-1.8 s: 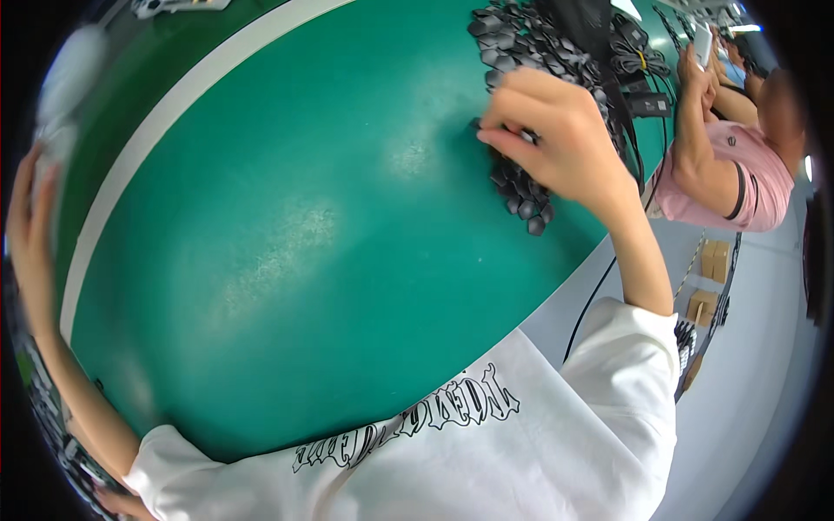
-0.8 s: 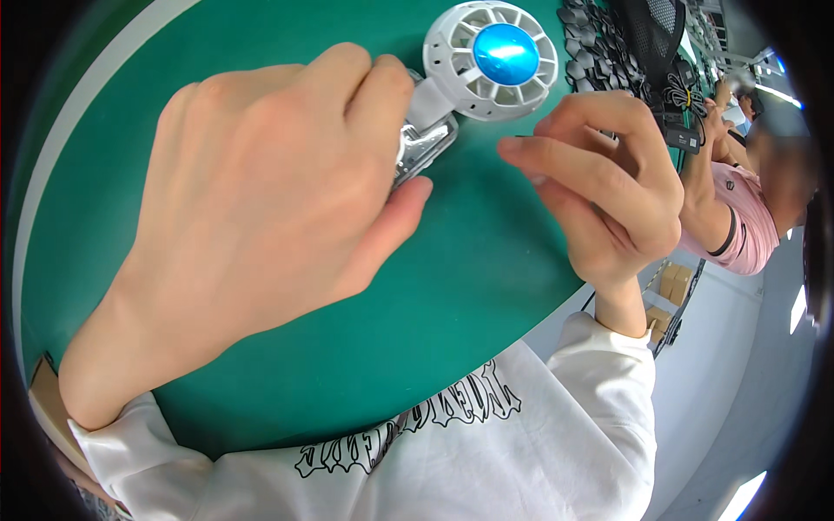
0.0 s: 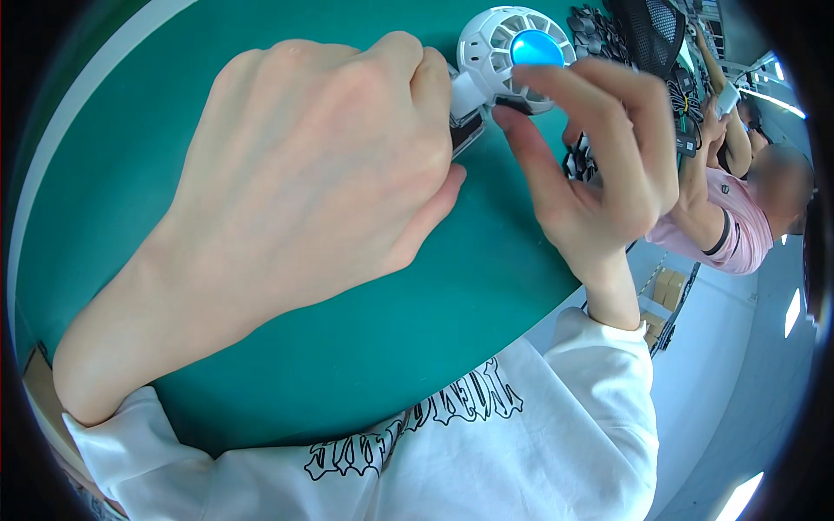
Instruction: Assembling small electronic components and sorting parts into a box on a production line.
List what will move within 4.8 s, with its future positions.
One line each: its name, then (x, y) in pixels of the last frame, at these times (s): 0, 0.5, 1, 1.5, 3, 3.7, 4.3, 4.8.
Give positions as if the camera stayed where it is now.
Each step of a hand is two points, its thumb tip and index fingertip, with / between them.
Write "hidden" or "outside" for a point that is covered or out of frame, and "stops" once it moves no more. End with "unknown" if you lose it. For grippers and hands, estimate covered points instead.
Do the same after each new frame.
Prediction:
white handheld fan with blue hub and clear handle: (472, 94) (443, 112) (458, 128) (449, 64) (452, 72) (470, 90) (472, 34) (453, 72)
black pentagon plastic cover: hidden hidden hidden (618, 96) (535, 137) (488, 144) (411, 76) (399, 130)
black pentagon plastic cover: hidden hidden hidden hidden hidden hidden (620, 155) (580, 146)
left hand: (431, 158)/(381, 118) (489, 128)/(490, 15) (510, 120)/(518, 23) (452, 95)/(547, 33) (468, 139)/(548, 80) (449, 134)/(507, 59) (453, 163)/(508, 55) (468, 169)/(520, 73)
right hand: (522, 103)/(533, 65) (500, 98)/(537, 10) (481, 97)/(504, 30) (608, 114)/(617, 94) (547, 131)/(569, 42) (493, 157)/(540, 52) (630, 172)/(639, 166) (597, 163)/(606, 135)

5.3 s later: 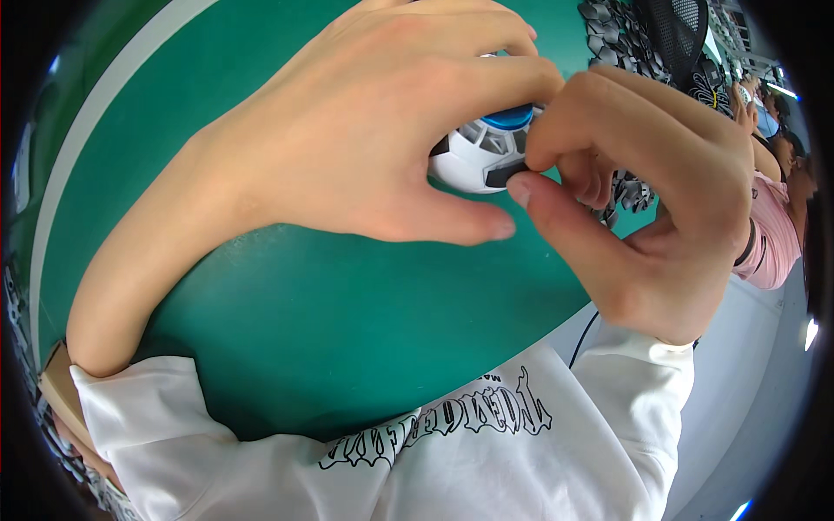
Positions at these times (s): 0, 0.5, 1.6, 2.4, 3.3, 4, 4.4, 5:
white handheld fan with blue hub and clear handle: (476, 124) (506, 123) (455, 79) (392, 74) (371, 51) (455, 60) (435, 52) (418, 133)
black pentagon plastic cover: (504, 175) (515, 176) (373, 174) hidden hidden hidden hidden hidden
black pentagon plastic cover: hidden hidden (671, 198) (492, 182) (356, 107) hidden hidden hidden
left hand: (495, 195)/(546, 92) (488, 197)/(533, 100) (416, 205)/(411, 62) (339, 148)/(377, 20) (345, 141)/outside (421, 128)/(414, 16) (387, 119)/(368, 21) (343, 102)/outside
right hand: (544, 188)/(565, 162) (544, 183)/(548, 91) (670, 191)/(675, 174) (513, 196)/(510, 164) (421, 146)/(418, 100) (400, 99)/outside (352, 172)/(357, 35) (648, 190)/(656, 181)

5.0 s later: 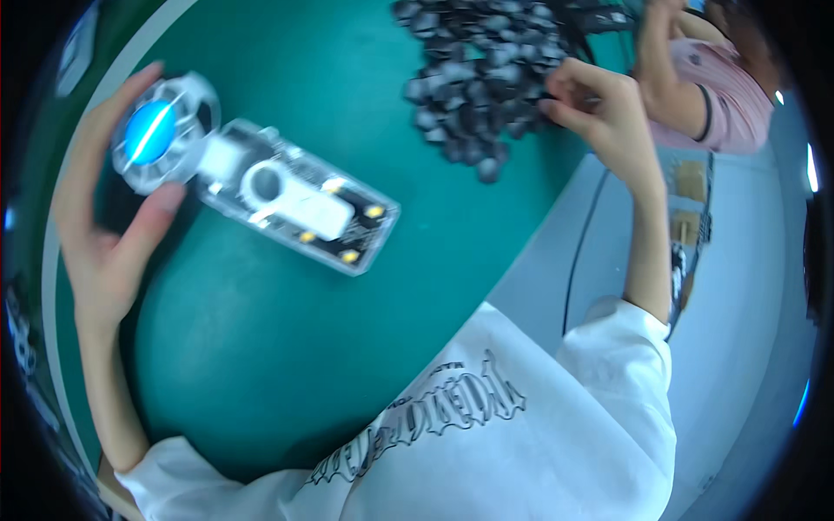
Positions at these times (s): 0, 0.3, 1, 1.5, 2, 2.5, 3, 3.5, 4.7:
white handheld fan with blue hub and clear handle: (237, 172) (271, 146) (277, 139) (273, 143) (118, 98) hidden hidden hidden hidden
white handheld fan with blue hub and clear handle: hidden hidden hidden hidden hidden hidden (119, 304) (107, 356) (140, 336)
black pentagon plastic cover: (545, 94) (448, 52) (229, 134) hidden hidden hidden hidden hidden hidden
black pentagon plastic cover: hidden hidden hidden hidden hidden hidden hidden (355, 103) (208, 401)
left hand: (170, 184)/(155, 72) (217, 166)/(191, 45) (276, 142)/(216, 37) (250, 130)/(204, 59) unknown
right hand: (552, 104)/(558, 91) (492, 79)/(473, 46) (266, 150)/(230, 46) (240, 186)/(177, 44) (160, 136)/(113, 46) unknown

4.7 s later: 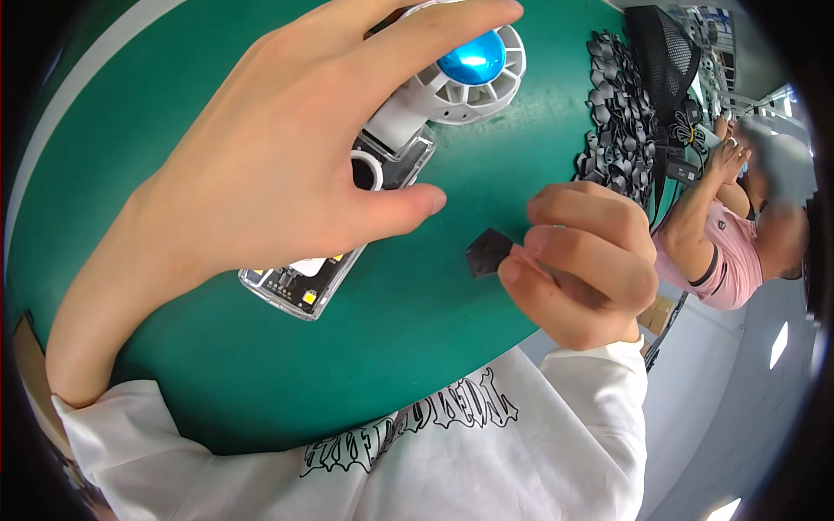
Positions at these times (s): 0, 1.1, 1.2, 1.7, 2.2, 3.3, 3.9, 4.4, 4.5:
white handheld fan with blue hub and clear handle: (391, 143) (375, 141) (371, 139) (356, 143) (339, 147) (328, 146) (353, 170) (358, 153) (354, 152)
black pentagon plastic cover: (490, 253) (443, 113) (436, 111) (423, 118) hidden hidden hidden (415, 124) (415, 122)
left hand: (388, 175)/(505, 27) (419, 135)/(499, 3) (430, 154)/(498, 7) (462, 168)/(493, 31) (371, 107)/(429, 18) (425, 118)/outside (416, 171)/(449, 36) (399, 165)/(413, 37) (398, 161)/(412, 30)
right hand: (501, 235)/(511, 264) (465, 115)/(488, 111) (460, 118)/(489, 104) (461, 30)/outside (400, 153)/(470, 21) (526, 96)/outside (464, 175)/(461, 136) (456, 136)/(466, 121) (452, 133)/(466, 121)

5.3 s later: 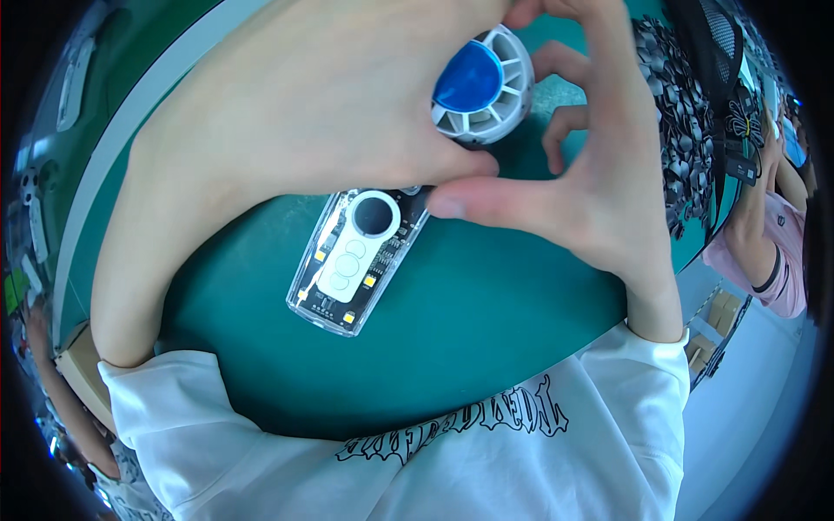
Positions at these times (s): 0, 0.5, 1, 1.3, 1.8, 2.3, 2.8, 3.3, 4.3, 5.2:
white handheld fan with blue hub and clear handle: (410, 176) (390, 159) (449, 82) (433, 77) (412, 77) (419, 82) (471, 110) (492, 113) (536, 123) (458, 82)
black pentagon plastic cover: (469, 146) (468, 132) (467, 115) (466, 105) (447, 115) hidden hidden hidden hidden (477, 121)
black pentagon plastic cover: hidden hidden (642, 144) (633, 135) (522, 138) (514, 152) (525, 186) hidden hidden (564, 307)
left hand: (496, 158)/(503, 32) (420, 139)/(452, 39) (452, 147)/(595, 70) (477, 163)/(563, 10) (489, 173)/(527, 22) (525, 202)/(507, 58) (480, 159)/(515, 75) (499, 153)/(526, 102) (497, 188)/(512, 138) (525, 320)/(522, 284)
right hand: (494, 141)/(511, 109) (475, 128)/(472, 108) (649, 152)/(650, 134) (652, 142)/(659, 133) (560, 138)/(565, 99) (543, 169)/(544, 46) (528, 202)/(566, 48) (516, 213)/(601, 51) (541, 237)/(565, 66) (554, 305)/(581, 262)

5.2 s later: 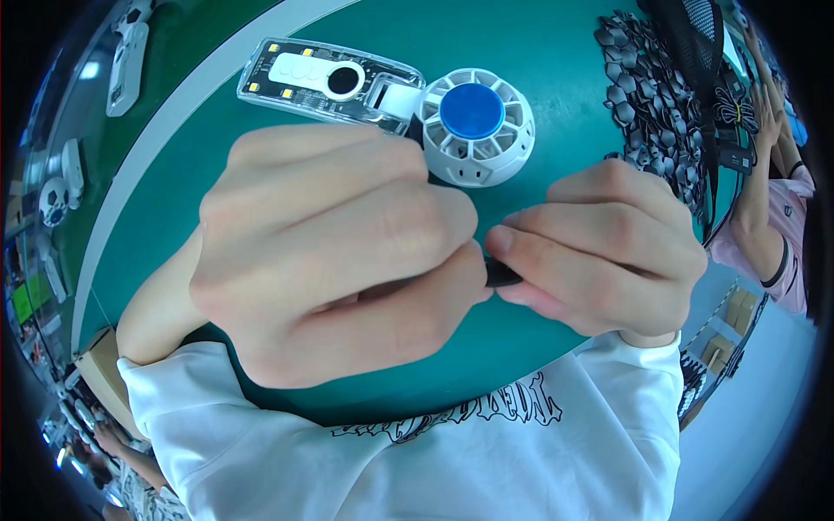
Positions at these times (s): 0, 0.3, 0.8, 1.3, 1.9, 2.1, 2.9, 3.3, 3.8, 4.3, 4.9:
white handheld fan with blue hub and clear handle: (397, 104) (397, 104) (361, 124) (373, 124) (345, 142) (311, 161) (350, 82) (335, 140) (341, 156) (328, 131) (333, 130)
black pentagon plastic cover: (500, 272) (484, 246) (460, 178) (458, 206) (443, 201) (411, 207) (438, 138) (418, 187) (408, 196) (392, 158) hidden
left hand: (472, 287)/(451, 248) (428, 229)/(460, 207) (429, 177)/(479, 93) (465, 180)/(491, 92) (453, 192)/(448, 97) (430, 208)/(413, 107) (408, 134)/(404, 38) (409, 170)/(438, 64) (406, 180)/(444, 77) (387, 161)/(411, 62) (411, 157)/(415, 68)
right hand: (497, 274)/(511, 233) (503, 244)/(500, 235) (485, 174)/(495, 159) (489, 215)/(489, 206) (473, 200)/(467, 196) (446, 209)/(435, 169) (458, 141)/(471, 15) (432, 201)/(465, 61) (420, 213)/(440, 88) (420, 156)/(429, 56) (412, 178)/(418, 68)

